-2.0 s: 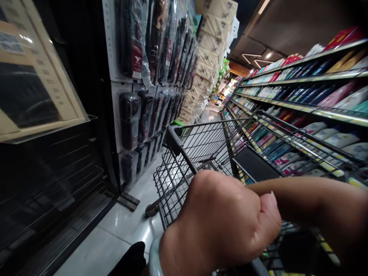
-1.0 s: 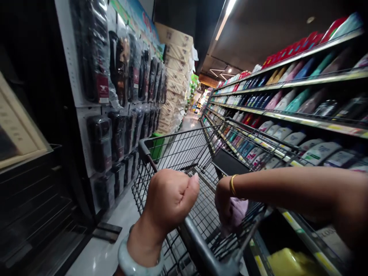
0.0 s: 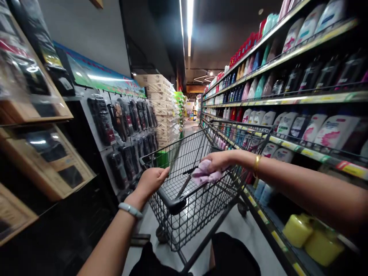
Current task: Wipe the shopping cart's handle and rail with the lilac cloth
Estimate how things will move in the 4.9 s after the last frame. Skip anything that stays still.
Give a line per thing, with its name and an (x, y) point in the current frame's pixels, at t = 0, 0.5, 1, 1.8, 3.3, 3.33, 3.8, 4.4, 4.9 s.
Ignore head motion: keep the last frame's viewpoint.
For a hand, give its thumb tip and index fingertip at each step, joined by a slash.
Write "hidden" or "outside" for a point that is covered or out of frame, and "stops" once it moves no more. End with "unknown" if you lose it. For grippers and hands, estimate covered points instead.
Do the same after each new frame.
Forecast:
black wire shopping cart: (198, 180) (218, 181) (223, 182) (221, 178) (214, 172) (214, 171) (209, 173) stops
lilac cloth: (205, 173) (212, 176) (217, 177) (210, 172) (199, 177) (199, 177) (210, 172) (189, 185) (190, 186)
left hand: (170, 167)/(161, 182) (209, 192)/(199, 195) (204, 193)/(195, 196) (193, 183)/(185, 186) (183, 178)/(177, 184) (182, 178)/(176, 184) (174, 177)/(166, 190) (175, 177)/(168, 190) (179, 178)/(171, 190)
right hand: (211, 176)/(203, 173) (214, 182)/(209, 170) (214, 186)/(210, 172) (202, 181)/(201, 168) (195, 186)/(200, 175) (194, 186)/(200, 174) (202, 182)/(203, 175) (187, 194)/(190, 179) (191, 191)/(192, 181)

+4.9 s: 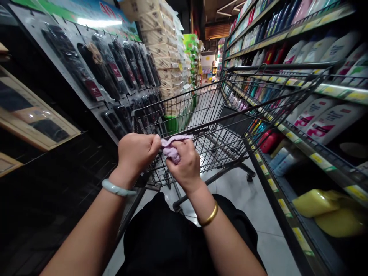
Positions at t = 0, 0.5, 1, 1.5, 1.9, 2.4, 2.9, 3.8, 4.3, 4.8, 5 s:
black wire shopping cart: (207, 134) (202, 135) (204, 135) (204, 133) (205, 131) (204, 130) (201, 133) (193, 134) (192, 134) (194, 132) (194, 131)
lilac cloth: (174, 147) (183, 142) (176, 146) (180, 144) (177, 145) (163, 156) (158, 151) (157, 150) (161, 162) (162, 163) (167, 140)
left hand: (159, 136)/(152, 150) (159, 137)/(153, 151) (157, 137)/(152, 150) (157, 137)/(152, 151) (155, 136)/(150, 151) (151, 134)/(147, 150) (151, 132)/(148, 146) (147, 132)/(145, 146) stops
right hand: (176, 152)/(176, 142) (181, 149)/(182, 140) (179, 151)/(178, 141) (179, 150)/(178, 142) (178, 152)/(176, 141) (162, 162)/(158, 154) (156, 158)/(154, 151) (156, 159)/(152, 153) (161, 163)/(157, 159) (167, 162)/(161, 158) (170, 148)/(166, 142)

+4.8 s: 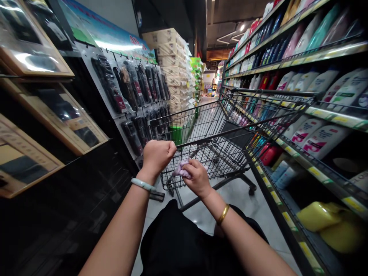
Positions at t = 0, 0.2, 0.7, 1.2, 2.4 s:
lilac cloth: (182, 170) (189, 150) (194, 147) stops
left hand: (171, 144)/(168, 155) (172, 144)/(168, 155) (173, 143)/(166, 155) (181, 141)/(177, 150) (185, 146)/(186, 137)
right hand: (186, 170)/(182, 166) (191, 157)/(189, 151) (196, 152)/(194, 147) (197, 155)/(195, 150) (196, 153)/(194, 147)

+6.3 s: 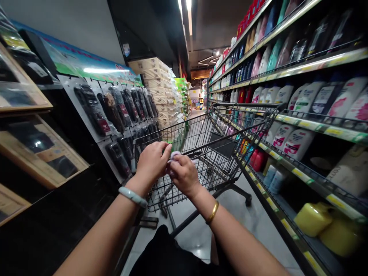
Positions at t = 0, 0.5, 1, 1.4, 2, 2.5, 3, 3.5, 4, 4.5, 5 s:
black wire shopping cart: (201, 157) (204, 153) (207, 152) (205, 151) (203, 156) (203, 157) (205, 155) (208, 156) (210, 156) (212, 154) (217, 153)
lilac cloth: (174, 158) (194, 153) (201, 151) (194, 155) (180, 165) (173, 175) (183, 184) (184, 185) (184, 169) (195, 153) (202, 150)
left hand: (171, 145)/(170, 150) (180, 148)/(173, 162) (185, 150)/(175, 160) (184, 151)/(174, 160) (178, 154)/(166, 162) (178, 151)/(169, 158) (190, 147)/(181, 154) (184, 144)/(179, 153) (181, 143)/(176, 153) (180, 144)/(174, 154) (199, 144)/(198, 143)
right hand: (174, 169)/(169, 165) (195, 158)/(193, 153) (198, 157)/(198, 151) (194, 159)/(193, 154) (184, 173)/(178, 167) (171, 183)/(167, 181) (173, 189)/(170, 188) (179, 187)/(177, 187) (188, 174)/(184, 173) (196, 164)/(191, 162) (202, 159)/(197, 155)

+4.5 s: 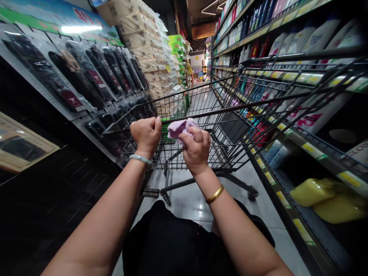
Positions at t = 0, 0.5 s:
lilac cloth: (181, 129) (189, 125)
left hand: (159, 118)/(156, 131) (182, 117)/(183, 116)
right hand: (182, 143)/(176, 140) (189, 136)/(184, 132)

